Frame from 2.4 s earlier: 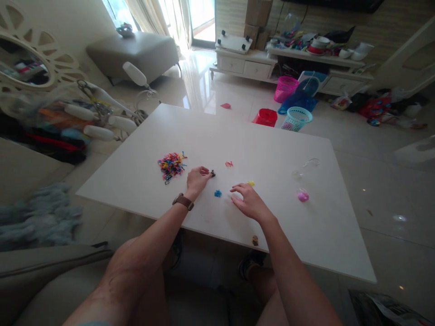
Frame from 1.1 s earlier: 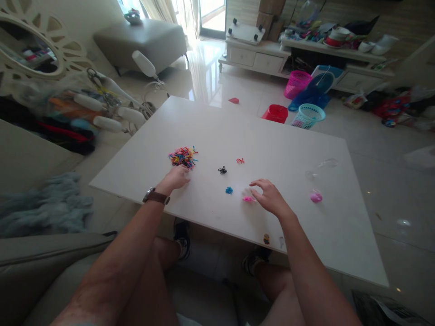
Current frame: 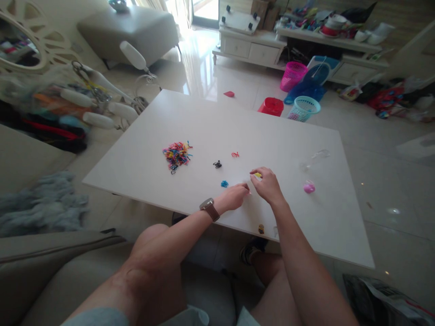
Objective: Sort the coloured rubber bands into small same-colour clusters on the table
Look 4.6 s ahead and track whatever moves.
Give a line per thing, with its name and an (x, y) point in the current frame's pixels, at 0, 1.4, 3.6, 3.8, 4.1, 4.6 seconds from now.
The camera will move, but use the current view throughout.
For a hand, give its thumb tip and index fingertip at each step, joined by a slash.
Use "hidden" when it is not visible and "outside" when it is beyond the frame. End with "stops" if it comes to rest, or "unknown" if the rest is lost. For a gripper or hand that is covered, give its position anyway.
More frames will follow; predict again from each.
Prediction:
black rubber band: (173, 172) (173, 172) (169, 172) (193, 161) (211, 165) hidden
right hand: (252, 175)/(249, 175) (243, 178)/(240, 176) (177, 175)/(173, 172) (199, 166)/(195, 161) (216, 169)/(215, 162) (219, 174)/(219, 163)

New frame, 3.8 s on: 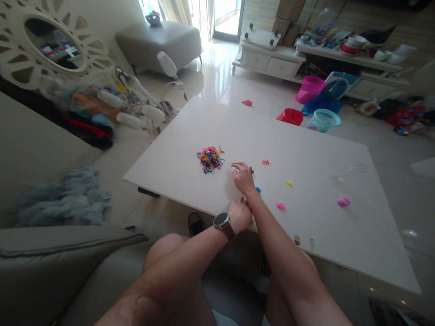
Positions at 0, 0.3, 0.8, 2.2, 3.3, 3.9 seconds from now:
black rubber band: (232, 166) (247, 170) hidden hidden hidden hidden
left hand: (252, 216)/(255, 208) (253, 214)/(251, 206) (251, 213)/(249, 204) (212, 182)/(214, 179) (228, 163)/(222, 160) (255, 188)/(258, 185)
right hand: (234, 171)/(228, 165) (249, 175)/(246, 168) (251, 180)/(250, 169) (273, 178)/(269, 175) (269, 178)/(265, 176) (277, 179)/(272, 177)

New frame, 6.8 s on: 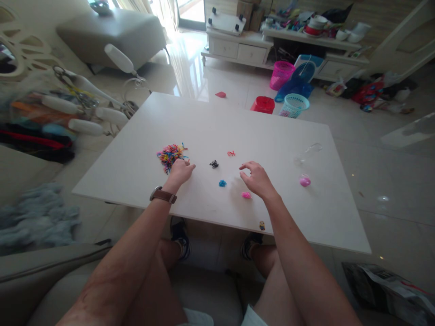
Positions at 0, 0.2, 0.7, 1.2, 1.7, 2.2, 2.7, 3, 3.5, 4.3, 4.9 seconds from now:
red rubber band: hidden (196, 159) (220, 153) (229, 153) hidden hidden hidden hidden hidden hidden hidden
left hand: (194, 167)/(190, 171) (198, 164)/(199, 167) (223, 165)/(222, 157) (234, 165)/(231, 154) (230, 166)/(227, 158) (184, 148)/(184, 145) (164, 145)/(164, 144) (167, 145)/(167, 143) (169, 145)/(169, 144) (172, 147)/(173, 145) (173, 148)/(173, 145)
right hand: (242, 172)/(238, 171) (242, 172)/(238, 171) (244, 173)/(241, 172) (252, 176)/(248, 174) (247, 176)/(243, 173) (207, 189)/(204, 183) (181, 182)/(180, 170) (181, 181)/(181, 169) (182, 183)/(181, 170) (183, 185)/(179, 173) (186, 184)/(183, 173)

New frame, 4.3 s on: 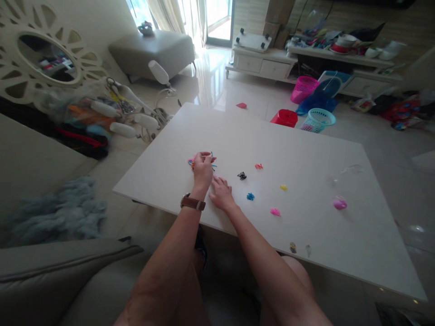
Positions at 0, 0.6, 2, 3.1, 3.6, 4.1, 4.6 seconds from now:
blue rubber band: hidden hidden hidden (211, 184) (211, 184) (229, 188) (249, 192)
left hand: (210, 158)/(210, 155) (211, 158)/(211, 155) (224, 175)/(224, 173) (209, 176)/(209, 175) (205, 188)/(208, 187) unknown
right hand: (211, 193)/(208, 181) (215, 193)/(211, 181) (278, 205)/(276, 206) (279, 207)/(277, 208) (273, 199)/(272, 200) (273, 197)/(272, 199) (277, 197)/(276, 200)

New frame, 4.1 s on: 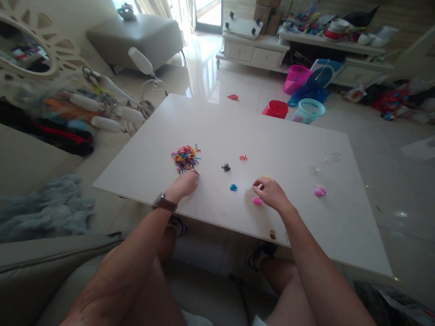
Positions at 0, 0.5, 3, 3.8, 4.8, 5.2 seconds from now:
blue rubber band: (212, 180) (231, 183) hidden hidden hidden hidden
black rubber band: hidden hidden (193, 174) (226, 168) hidden hidden
right hand: (254, 187)/(254, 189) (258, 187)/(257, 190) (196, 178)/(192, 174) (228, 176)/(226, 167) (251, 177)/(249, 174) (253, 177)/(250, 174)

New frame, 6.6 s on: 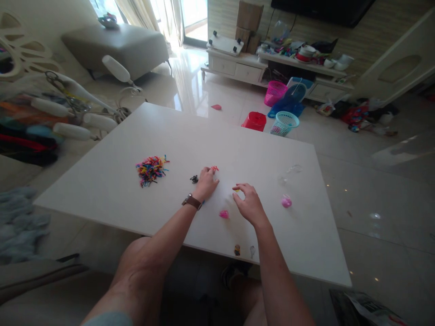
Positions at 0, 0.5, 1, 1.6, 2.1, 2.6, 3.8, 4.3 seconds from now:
red rubber band: (212, 169) (216, 168) (221, 172) (213, 165) (215, 165) (216, 165) (219, 173) (223, 179)
left hand: (216, 179)/(217, 174) (220, 183)/(220, 170) (223, 186)/(226, 181) (219, 180)/(217, 167) (219, 179)/(218, 169) (221, 181)/(220, 167) (219, 181)/(219, 170) (220, 184)/(226, 183)

